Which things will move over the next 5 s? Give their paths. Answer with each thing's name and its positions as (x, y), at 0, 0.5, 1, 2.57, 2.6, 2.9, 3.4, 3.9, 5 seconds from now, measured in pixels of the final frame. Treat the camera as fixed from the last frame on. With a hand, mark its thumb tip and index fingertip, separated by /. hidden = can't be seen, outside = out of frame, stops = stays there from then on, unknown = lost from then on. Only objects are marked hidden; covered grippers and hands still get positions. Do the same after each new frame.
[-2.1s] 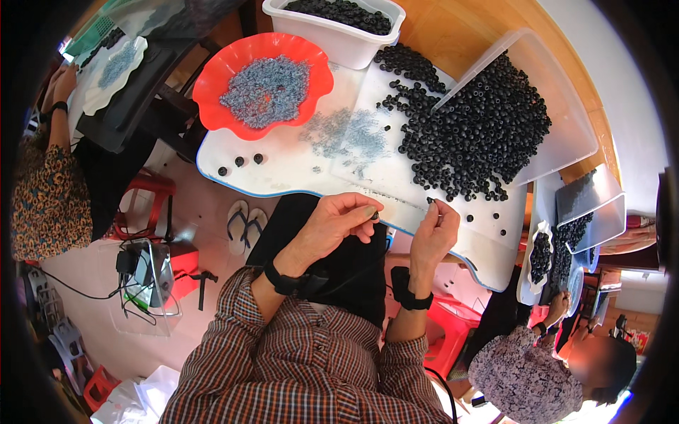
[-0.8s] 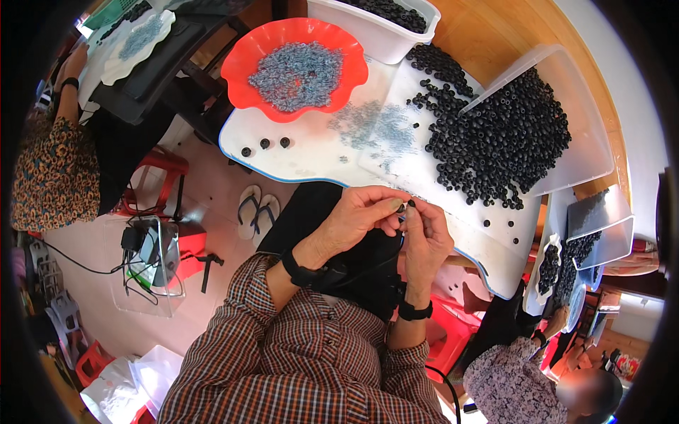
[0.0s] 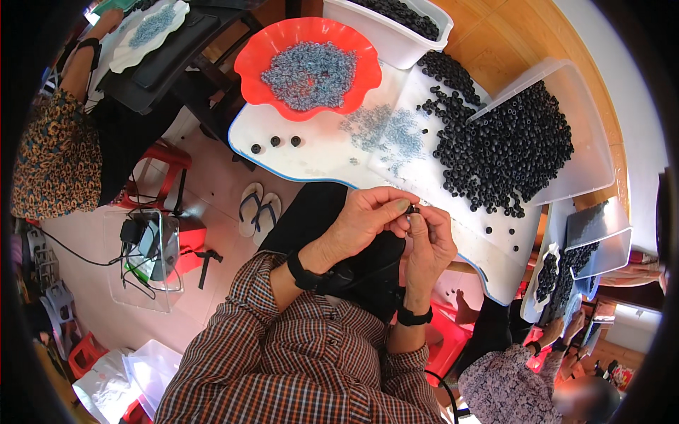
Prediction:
small black plastic cap: (411, 209) (412, 210) (407, 210) (399, 214) (399, 213) (405, 191) (415, 150) (423, 108) hidden
small black metal-tipped piece: (416, 210) (416, 210) (414, 211) hidden hidden (440, 226) stops
left hand: (402, 203)/(415, 201) (403, 205)/(413, 199) (398, 202)/(410, 199) (396, 207)/(405, 205) (394, 207)/(403, 204) (397, 217)/(398, 208) (391, 206)/(400, 202) (421, 92)/(428, 103) (351, 162)/(351, 154)
right hand: (416, 217)/(418, 211) (415, 215)/(418, 210) (413, 217)/(416, 212) (402, 220)/(409, 217) (401, 220)/(407, 216) (397, 225)/(402, 223) (405, 226)/(408, 219) (410, 230)/(411, 223) (402, 230)/(404, 225)

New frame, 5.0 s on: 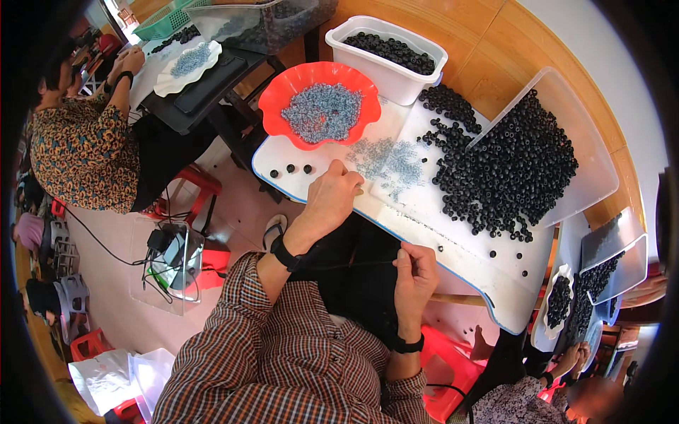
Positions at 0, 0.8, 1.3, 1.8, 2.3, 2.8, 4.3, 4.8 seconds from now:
tiny translucent blue ring: hidden hidden (407, 227) hidden hidden hidden (457, 252) (452, 247)
left hand: (357, 189)/(358, 182) (391, 223)/(394, 218) (399, 228)/(404, 219) (411, 220)/(411, 217) (411, 210)/(408, 213) (417, 199)/(418, 193) (442, 213)/(443, 209) (428, 215)/(438, 210)
right hand: (403, 252)/(405, 247) (405, 228)/(395, 230) (416, 228)/(404, 231) (421, 226)/(410, 231) (417, 225)/(407, 227) (448, 249)/(444, 248) (461, 255)/(458, 256) (454, 252)/(450, 252)

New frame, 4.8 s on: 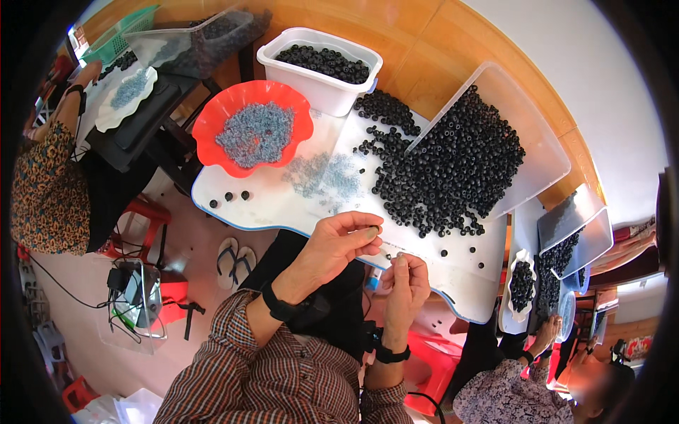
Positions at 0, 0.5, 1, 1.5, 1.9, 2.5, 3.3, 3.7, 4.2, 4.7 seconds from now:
small black metal-tipped piece: (388, 257) (388, 257) (388, 257) (388, 257) (388, 257) (388, 257) (388, 257) (394, 254) (365, 252) (354, 251)
small black plastic cap: (379, 229) (369, 247) (362, 247) (355, 248) (349, 248) (348, 254) (343, 267) (343, 258) stops
tiny translucent blue ring: (400, 254) (381, 261) (367, 256) (365, 262) (359, 257) (349, 258) hidden hidden hidden hidden
left hand: (370, 227)/(380, 221) (360, 244)/(371, 238) (355, 252)/(365, 243) (347, 253)/(360, 244) (338, 244)/(355, 238) (337, 250)/(351, 244) (338, 259)/(347, 259) (335, 254)/(347, 249) stops
right hand: (403, 260)/(399, 259) (388, 264)/(386, 261) (375, 265)/(374, 259) (368, 269)/(367, 262) (362, 264)/(362, 258) (354, 265)/(356, 262) (373, 267)/(374, 265) (397, 259)/(400, 251) (367, 258)/(372, 252) (357, 256)/(358, 243)

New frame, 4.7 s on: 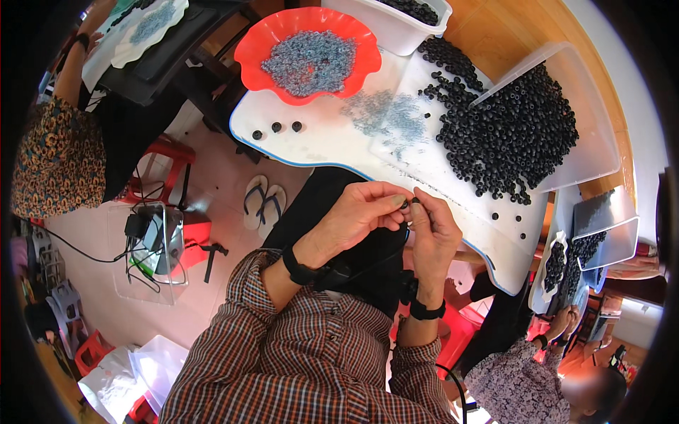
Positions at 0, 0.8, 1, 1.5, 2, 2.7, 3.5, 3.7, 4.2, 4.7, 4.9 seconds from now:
small black plastic cap: (405, 202) (406, 202) (408, 202) (409, 204) (406, 208) (401, 208) (392, 200) (392, 198) (386, 193) (387, 198) (387, 200)
left hand: (395, 197)/(408, 194) (394, 195)/(409, 190) (395, 197)/(409, 191) (399, 201)/(411, 193) (397, 201)/(410, 194) (398, 200)/(406, 196) (382, 191)/(399, 191) (382, 191)/(400, 187) (377, 183)/(393, 186) (381, 185)/(393, 187) (379, 188)/(394, 192)
right hand: (416, 206)/(418, 192) (413, 210)/(419, 201) (413, 210)/(418, 201) (412, 212)/(419, 202) (410, 215)/(417, 204) (405, 215)/(411, 206) (404, 218)/(406, 211) (406, 216)/(407, 209) (404, 213)/(405, 204) (341, 362)/(348, 356) (361, 405)/(372, 399)

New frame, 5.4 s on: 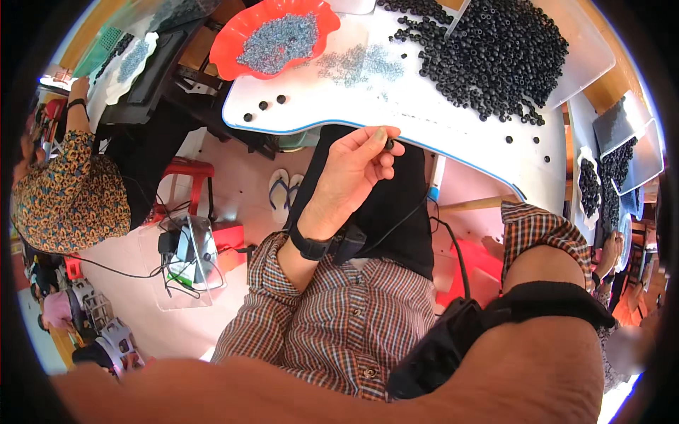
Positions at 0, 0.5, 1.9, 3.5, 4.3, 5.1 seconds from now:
small black plastic cap: (388, 143) hidden (367, 30) hidden hidden hidden
left hand: (379, 130)/(396, 131) (376, 128)/(390, 127) (359, 24)/(371, 26) (171, 78)/(174, 79) (174, 35)/(173, 37) (93, 65)/(90, 68)

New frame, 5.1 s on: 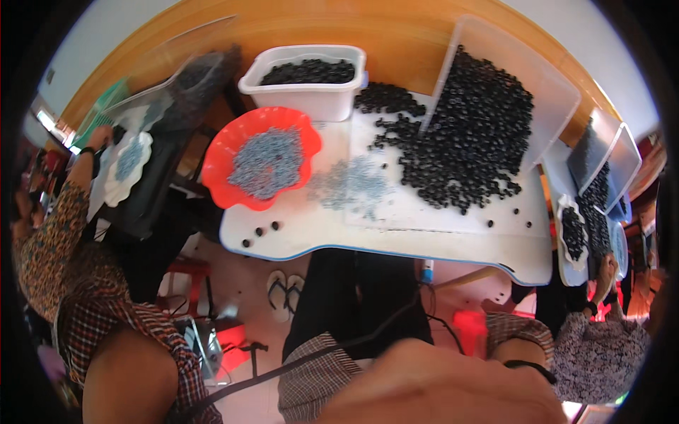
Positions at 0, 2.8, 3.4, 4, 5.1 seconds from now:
left hand: (109, 140)/(106, 142) outside (333, 284)/(339, 279) (353, 245)/(354, 246) (372, 243)/(375, 233)
right hand: outside/(316, 414) (344, 329)/(343, 324) (398, 258)/(399, 255) (383, 222)/(383, 213) (384, 245)/(381, 238)

